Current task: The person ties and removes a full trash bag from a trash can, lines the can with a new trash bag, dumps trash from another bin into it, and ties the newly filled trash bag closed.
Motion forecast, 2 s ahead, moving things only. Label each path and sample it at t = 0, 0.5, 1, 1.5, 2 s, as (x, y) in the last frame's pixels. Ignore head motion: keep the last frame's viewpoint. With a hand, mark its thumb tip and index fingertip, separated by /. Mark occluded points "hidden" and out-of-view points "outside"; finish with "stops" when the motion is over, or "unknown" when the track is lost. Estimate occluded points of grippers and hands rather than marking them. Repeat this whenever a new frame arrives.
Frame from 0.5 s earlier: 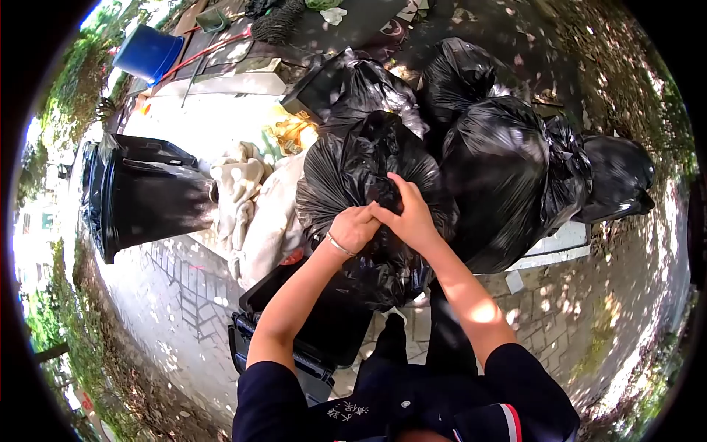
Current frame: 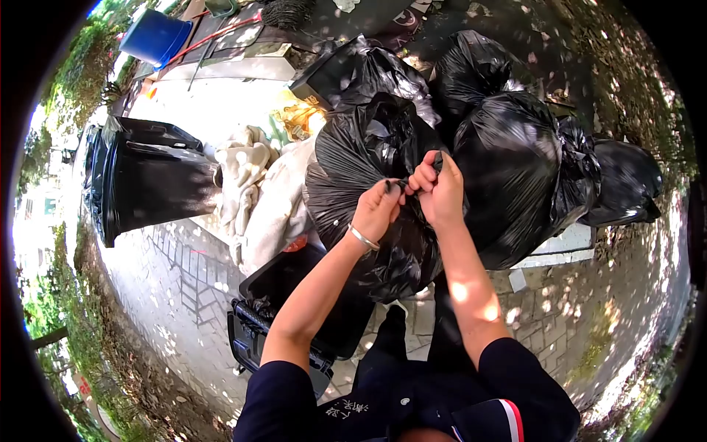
full black trash bag: (381, 199) (378, 196) (395, 192) (392, 196) (386, 194)
left hand: (398, 193)/(404, 197) (383, 248)/(393, 249) (403, 181)/(397, 172) (400, 191)/(393, 177) (405, 183)/(406, 188)
right hand: (441, 152)/(429, 159) (414, 140)/(408, 146) (433, 167)/(422, 174) (416, 173)/(396, 161) (428, 206)/(427, 202)

